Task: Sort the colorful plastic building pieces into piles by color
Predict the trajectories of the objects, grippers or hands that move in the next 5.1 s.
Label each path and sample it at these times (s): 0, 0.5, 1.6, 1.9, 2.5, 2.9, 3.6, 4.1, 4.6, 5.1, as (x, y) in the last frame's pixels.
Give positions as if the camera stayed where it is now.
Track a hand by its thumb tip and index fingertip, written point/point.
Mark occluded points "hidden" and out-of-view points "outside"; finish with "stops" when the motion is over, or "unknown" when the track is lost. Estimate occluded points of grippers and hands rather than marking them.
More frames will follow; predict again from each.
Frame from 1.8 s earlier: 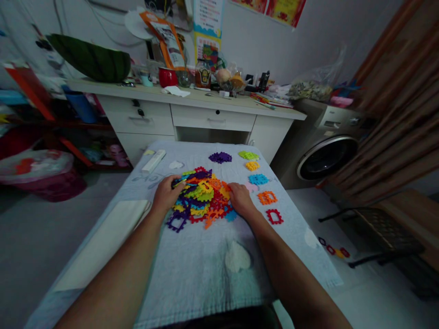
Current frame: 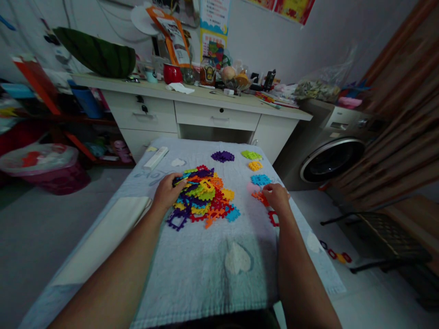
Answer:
yellow plastic piece: (228, 195) (228, 195) (233, 191) (233, 191) (232, 191) (235, 187) (249, 164) stops
right hand: (265, 191)/(263, 191) (242, 195)/(241, 191) (239, 190)/(236, 187) (239, 192)/(238, 187) (235, 197)/(237, 188) (238, 193)/(238, 187) (250, 167)/(250, 165) (222, 179)/(220, 175) (216, 186)/(215, 178) (224, 184)/(218, 180)

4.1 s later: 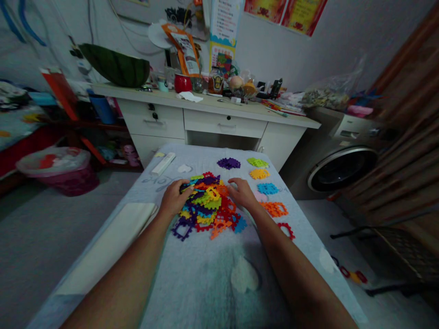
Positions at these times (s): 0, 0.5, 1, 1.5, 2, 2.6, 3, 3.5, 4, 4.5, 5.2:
orange toothed piece: (224, 191) (224, 189) (224, 190) (226, 191) (237, 187) (224, 192) stops
right hand: (228, 187)/(227, 183) (222, 194)/(222, 186) (230, 192)/(225, 188) (232, 191)/(227, 185) (240, 185)/(240, 177) (230, 191)/(225, 185) (227, 196)/(223, 193) (229, 195)/(228, 193) (230, 192)/(229, 188) (229, 193)/(227, 190) (222, 202)/(223, 191)

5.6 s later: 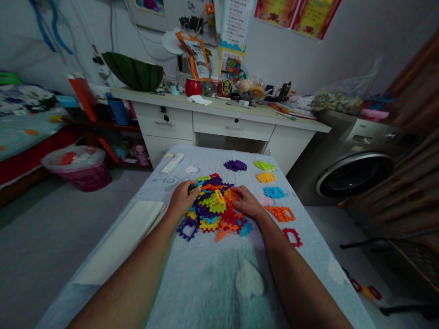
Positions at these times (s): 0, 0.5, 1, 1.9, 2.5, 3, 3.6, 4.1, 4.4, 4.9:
orange toothed piece: (232, 196) (233, 196) (281, 202) (284, 212) (284, 212) hidden hidden hidden hidden hidden
orange square frame piece: hidden hidden (237, 211) (240, 210) (250, 203) (275, 206) (283, 212) stops
red triangular piece: hidden hidden hidden hidden (236, 218) (236, 218) (236, 218) (237, 218) (239, 215) (245, 209)
right hand: (233, 203)/(230, 191) (238, 204)/(231, 191) (281, 208)/(273, 194) (241, 217)/(235, 206) (251, 210)/(247, 196) (276, 209)/(274, 194) (253, 211)/(251, 202) (233, 228)/(232, 210) (237, 221)/(234, 206) (248, 212)/(242, 200)

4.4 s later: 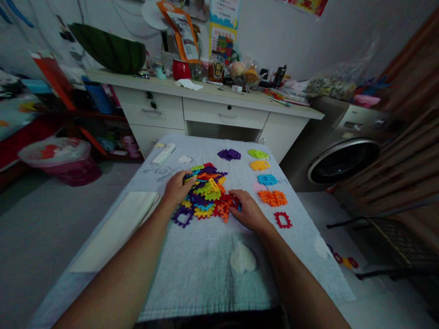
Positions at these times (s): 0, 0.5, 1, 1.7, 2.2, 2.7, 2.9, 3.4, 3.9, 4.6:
red triangular piece: (233, 202) (239, 196) (247, 190) (244, 198) (262, 190) (293, 211) (289, 217) (285, 218) stops
right hand: (231, 208)/(227, 193) (242, 198)/(235, 187) (249, 192)/(245, 184) (242, 201)/(241, 195) (261, 195)/(258, 186) (292, 216)/(286, 203) (289, 221)/(284, 209) (284, 227)/(278, 214) (262, 222)/(258, 203) (245, 204)/(241, 201)

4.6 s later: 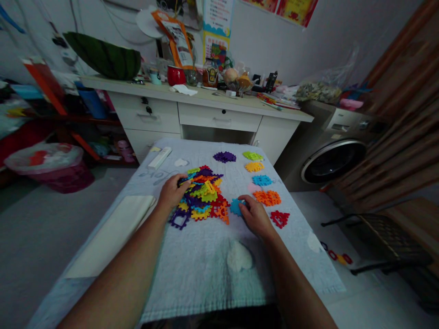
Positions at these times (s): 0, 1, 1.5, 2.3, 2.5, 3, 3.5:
light blue square piece: (237, 207) (243, 201) (263, 178) stops
purple plastic piece: (217, 176) (217, 176) (217, 176) (217, 176) (216, 175) (219, 171) (223, 160)
right hand: (240, 204)/(237, 201) (245, 207)/(241, 193) (262, 181)/(263, 174) (222, 181)/(220, 177) (222, 179)/(217, 172) (224, 173)/(224, 174) (222, 159)/(222, 162)

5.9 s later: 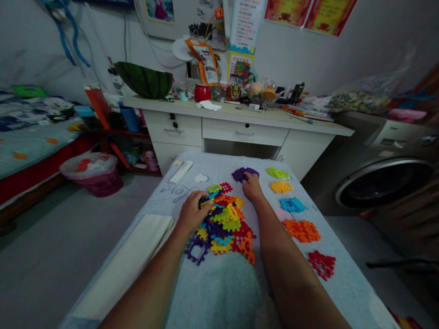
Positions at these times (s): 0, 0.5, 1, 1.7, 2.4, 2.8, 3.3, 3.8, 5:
red toothed piece: (226, 187) (226, 187) (229, 190) (211, 189) (299, 232) (331, 268) (329, 274) hidden (325, 274)
left hand: (211, 201)/(209, 197) (211, 201)/(209, 196) (211, 202)/(209, 197) (209, 196)/(208, 188) (234, 227)/(237, 213) (223, 213)/(223, 206) (214, 206)/(212, 203) stops
right hand: (244, 183)/(242, 173) (232, 189)/(225, 182) (230, 195)/(229, 188) (213, 191)/(213, 190) (293, 238)/(287, 220) (334, 277)/(321, 253) (318, 277)/(312, 255) (283, 252)/(278, 231) unknown

